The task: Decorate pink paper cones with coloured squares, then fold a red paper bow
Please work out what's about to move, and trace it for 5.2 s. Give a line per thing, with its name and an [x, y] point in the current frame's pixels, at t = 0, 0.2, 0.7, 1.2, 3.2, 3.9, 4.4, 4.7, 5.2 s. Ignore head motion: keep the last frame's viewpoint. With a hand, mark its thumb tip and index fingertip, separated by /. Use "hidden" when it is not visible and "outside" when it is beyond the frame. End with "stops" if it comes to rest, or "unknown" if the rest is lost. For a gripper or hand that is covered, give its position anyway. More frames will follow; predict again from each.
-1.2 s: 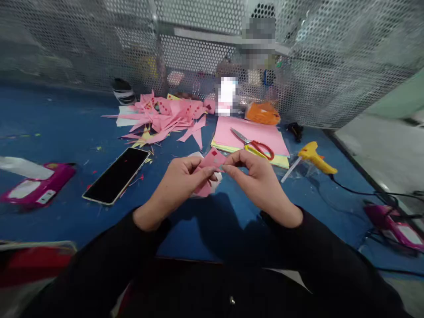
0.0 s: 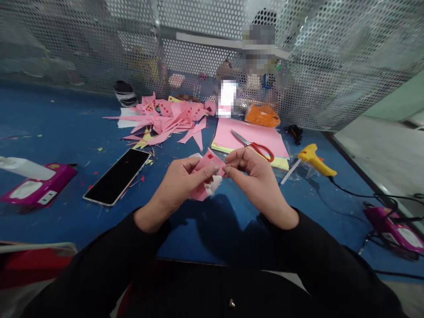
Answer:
pink paper cutout with two flaps: [208, 168] [206, 169] [208, 169] [209, 163] [205, 161] [213, 164] stops
yellow hot glue gun: [315, 159] [315, 159] [315, 159] [315, 159] hidden [321, 143] [256, 178] [239, 190] [240, 188]
left hand: [220, 166]/[215, 175] [222, 171]/[216, 175] [222, 165]/[216, 175] [213, 153]/[211, 168] [194, 146]/[189, 147] [204, 154]/[199, 151] [211, 158]/[207, 158] stops

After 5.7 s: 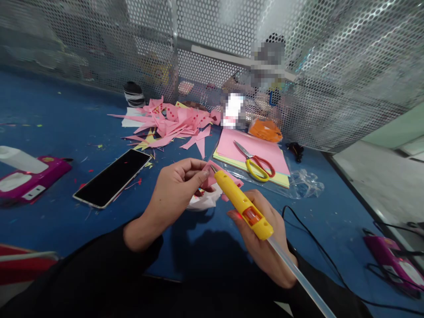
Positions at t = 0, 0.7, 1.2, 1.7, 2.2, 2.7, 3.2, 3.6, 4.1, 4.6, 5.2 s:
pink paper cutout with two flaps: [219, 175] [218, 175] [218, 175] [216, 176] [216, 173] [199, 161] [187, 152] [184, 150] stops
yellow hot glue gun: [243, 204] [242, 203] [242, 203] [244, 201] [300, 165] [305, 173] [308, 178] stops
left hand: [216, 169]/[213, 169] [216, 169]/[213, 169] [216, 169]/[213, 168] [216, 169]/[214, 169] [208, 164]/[203, 163] [188, 155]/[182, 153] [174, 150]/[172, 145] [171, 147]/[167, 144] stops
right hand: [231, 206]/[234, 206] [231, 205]/[235, 208] [231, 204]/[236, 209] [234, 203]/[239, 207] [285, 172]/[285, 173] [300, 178]/[306, 183] [268, 167]/[264, 163] [211, 180]/[209, 186] [205, 182]/[204, 187] [202, 179]/[200, 185] [201, 180]/[197, 182]

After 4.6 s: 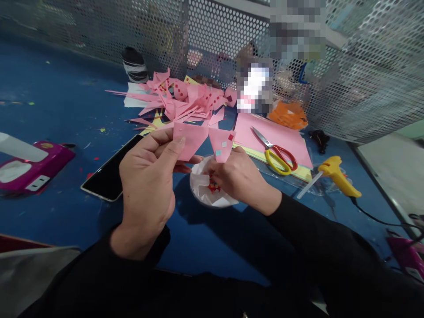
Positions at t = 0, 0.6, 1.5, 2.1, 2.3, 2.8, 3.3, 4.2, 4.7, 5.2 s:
pink paper cutout with two flaps: [204, 140] [206, 141] [202, 140] [256, 167] [253, 169] [245, 173] [255, 171] [251, 173] [252, 174] [250, 178]
small red square: hidden hidden [232, 164] [274, 169] [259, 165] [249, 171] [258, 169] [247, 173] [249, 173] [251, 171]
left hand: [189, 135]/[186, 131] [190, 135]/[187, 131] [187, 135]/[183, 131] [252, 157]/[242, 153] [253, 161]/[244, 157] [250, 165]/[240, 161] [251, 173]/[232, 163] [249, 176]/[246, 177] [249, 176]/[246, 178] [249, 172]/[237, 162]
right hand: [218, 171]/[215, 176] [217, 171]/[212, 174] [234, 164]/[236, 168] [282, 170]/[281, 179] [264, 167]/[264, 174] [255, 172]/[253, 176] [264, 169]/[261, 174] [253, 172]/[253, 178] [256, 172]/[254, 179] [257, 171]/[255, 176]

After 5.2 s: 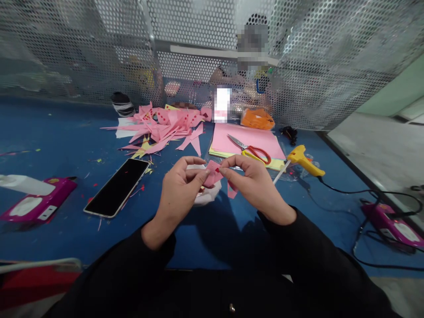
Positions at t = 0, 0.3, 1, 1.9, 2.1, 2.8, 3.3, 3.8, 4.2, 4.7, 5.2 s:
pink paper cutout with two flaps: [217, 175] [215, 176] [215, 179] [215, 178] [214, 181] [214, 181] [214, 181] [215, 181] [217, 177] [220, 168] [211, 160]
yellow hot glue gun: [304, 160] [304, 160] [304, 160] [304, 160] [304, 160] [304, 160] [304, 160] [304, 160] [304, 160] [304, 160] [297, 154]
small red square: [217, 170] [216, 170] [213, 169] [210, 168] [210, 169] [208, 173] [208, 172] [206, 167] [205, 164] [204, 160] [195, 154]
left hand: [214, 170]/[207, 165] [212, 169]/[213, 167] [213, 171]/[215, 171] [209, 164]/[210, 174] [211, 165]/[208, 177] [209, 164]/[207, 181] [210, 164]/[207, 181] [213, 166]/[207, 182] [213, 166]/[209, 182] [211, 169]/[209, 176] [204, 161]/[202, 170]
right hand: [221, 169]/[221, 173] [220, 169]/[220, 173] [218, 169]/[219, 174] [223, 168]/[222, 164] [221, 169]/[220, 166] [221, 170]/[220, 168] [222, 169]/[221, 166] [221, 169]/[221, 168] [226, 166]/[225, 163] [246, 150]/[244, 144] [296, 163]/[305, 166]

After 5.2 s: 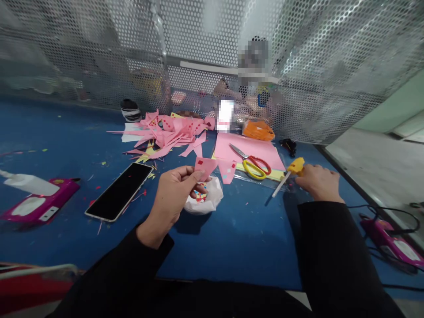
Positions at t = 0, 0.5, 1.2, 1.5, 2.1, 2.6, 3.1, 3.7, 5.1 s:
yellow hot glue gun: [297, 166] [312, 148] [240, 202] [239, 201] [240, 202] [241, 201] stops
right hand: [296, 175]/[305, 179] [296, 156]/[298, 157] [231, 204]/[231, 202] [231, 202]/[232, 202] [232, 202]/[235, 204] [233, 201]/[236, 205] [232, 201]/[236, 205] [233, 201]/[237, 206] [235, 199]/[239, 203]

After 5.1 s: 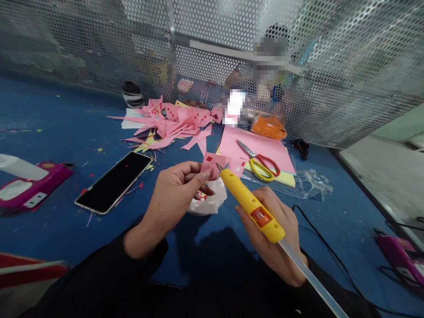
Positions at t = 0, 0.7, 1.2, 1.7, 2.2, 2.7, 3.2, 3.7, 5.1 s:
pink paper cutout with two flaps: [223, 165] [219, 161] [204, 152] [203, 158] [201, 157] [197, 157] [189, 157] [185, 153] [188, 155]
yellow hot glue gun: [252, 206] [308, 169] [321, 175] [324, 176] [315, 174] [317, 180] stops
small red square: [209, 158] [203, 153] [186, 147] [185, 152] [185, 153] [181, 153] [171, 155] stops
left hand: [217, 169]/[215, 174] [211, 166]/[208, 169] [197, 161]/[191, 163] [195, 164]/[193, 165] [194, 164]/[191, 166] [190, 165]/[187, 164] [182, 166]/[181, 167] [177, 164]/[178, 165] [178, 168]/[182, 167]
right hand: [241, 203]/[246, 208] [289, 173]/[285, 175] [324, 182]/[325, 183] [324, 182]/[327, 183] [317, 181]/[318, 183] [297, 174]/[290, 164] [209, 186]/[207, 193] stops

